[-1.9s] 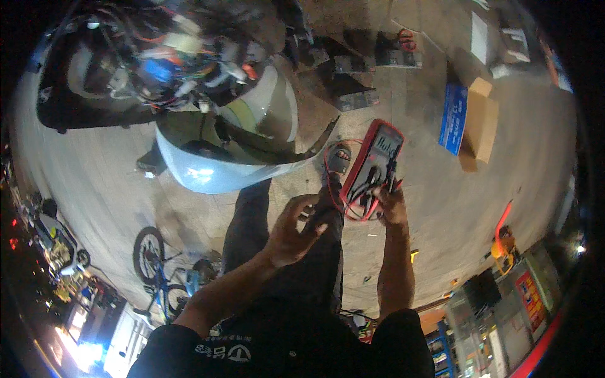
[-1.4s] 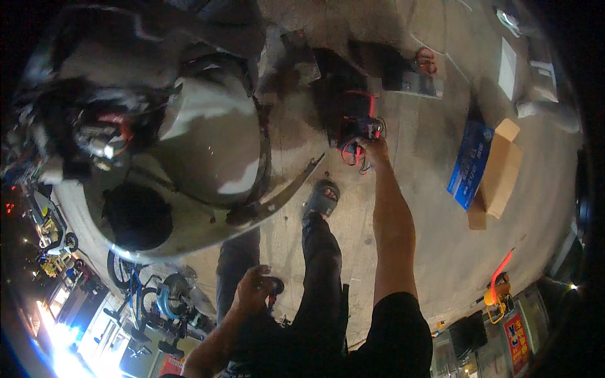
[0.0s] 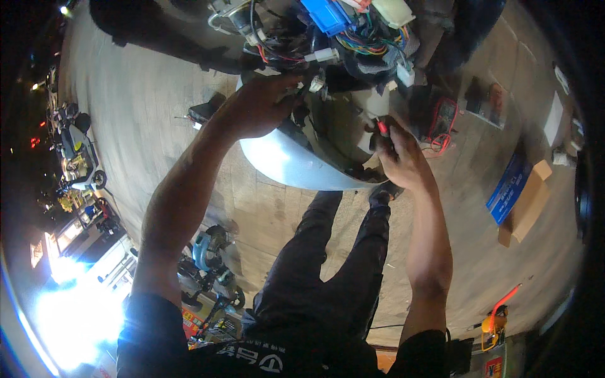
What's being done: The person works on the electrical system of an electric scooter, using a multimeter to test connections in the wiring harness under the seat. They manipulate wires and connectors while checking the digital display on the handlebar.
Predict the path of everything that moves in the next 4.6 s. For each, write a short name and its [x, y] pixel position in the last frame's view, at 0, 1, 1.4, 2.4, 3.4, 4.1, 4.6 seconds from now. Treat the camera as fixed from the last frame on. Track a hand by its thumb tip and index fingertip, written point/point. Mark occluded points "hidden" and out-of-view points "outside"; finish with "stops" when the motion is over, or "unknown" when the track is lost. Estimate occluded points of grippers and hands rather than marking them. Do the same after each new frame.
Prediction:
red test probe: [384, 130] [350, 97] [349, 95] [417, 131] [415, 124] [411, 128] [418, 136]
black test probe: [369, 121] [340, 83] [338, 82] [394, 102] [379, 97] [377, 98] [386, 102]
left hand: [297, 103]/[300, 82] [316, 97]/[315, 89] [309, 97]/[312, 95] [332, 106]/[331, 84] [369, 72]/[374, 62] [369, 71]/[375, 61] [367, 68]/[374, 60]
right hand: [374, 142]/[377, 120] [331, 102]/[324, 100] [328, 101]/[322, 99] [400, 125]/[400, 120] [395, 128]/[391, 124] [395, 133]/[394, 122] [409, 138]/[412, 124]

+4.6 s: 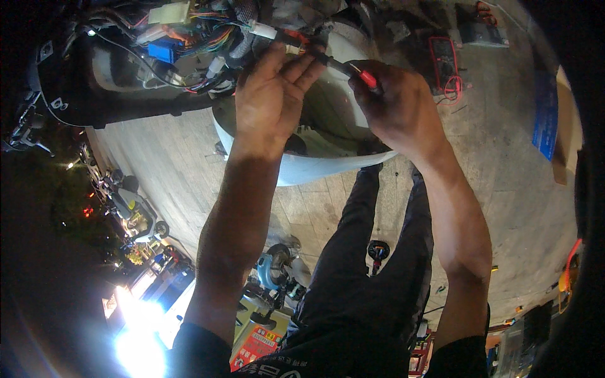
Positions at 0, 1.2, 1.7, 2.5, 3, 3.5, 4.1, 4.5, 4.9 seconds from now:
red test probe: [371, 82] [372, 71] [404, 83] [323, 102] [296, 93] [292, 116] [286, 94] [282, 93] [279, 92]
small translucent wire connector: hidden hidden hidden [266, 87] [263, 85] [253, 87] [257, 86] [257, 86] [250, 85]
left hand: [277, 48]/[285, 37] [282, 54]/[291, 46] [281, 61]/[286, 49] [274, 106]/[275, 94] [268, 99]/[260, 89] [252, 97]/[252, 81] [253, 94]/[252, 79] [250, 93]/[253, 76] [247, 98]/[248, 76]
right hand: [361, 90]/[356, 74] [356, 83]/[353, 80] [381, 73]/[377, 51] [342, 118]/[327, 100] [310, 105]/[305, 94] [313, 126]/[291, 121] [308, 104]/[294, 90] [305, 103]/[293, 89] [294, 106]/[299, 105]

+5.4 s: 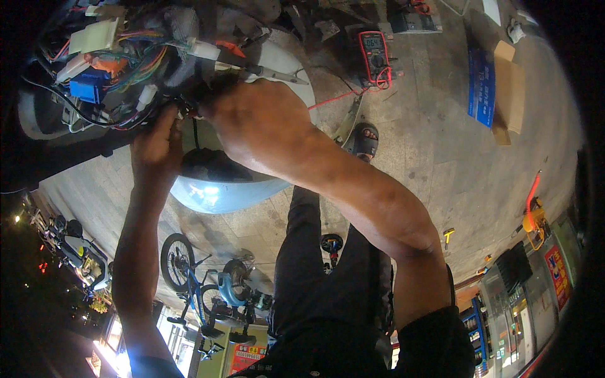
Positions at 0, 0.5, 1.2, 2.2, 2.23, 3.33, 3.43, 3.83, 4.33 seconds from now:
red test probe: [208, 116] [202, 117] [203, 116] [196, 113] [195, 113] hidden hidden hidden [199, 117]
right hand: [221, 124]/[225, 120] [220, 120]/[215, 115] [235, 114]/[215, 108] [225, 122]/[220, 107] [222, 119]/[217, 104] [210, 116]/[215, 111] [208, 114]/[213, 111] [213, 112]/[221, 108] [227, 124]/[217, 107]

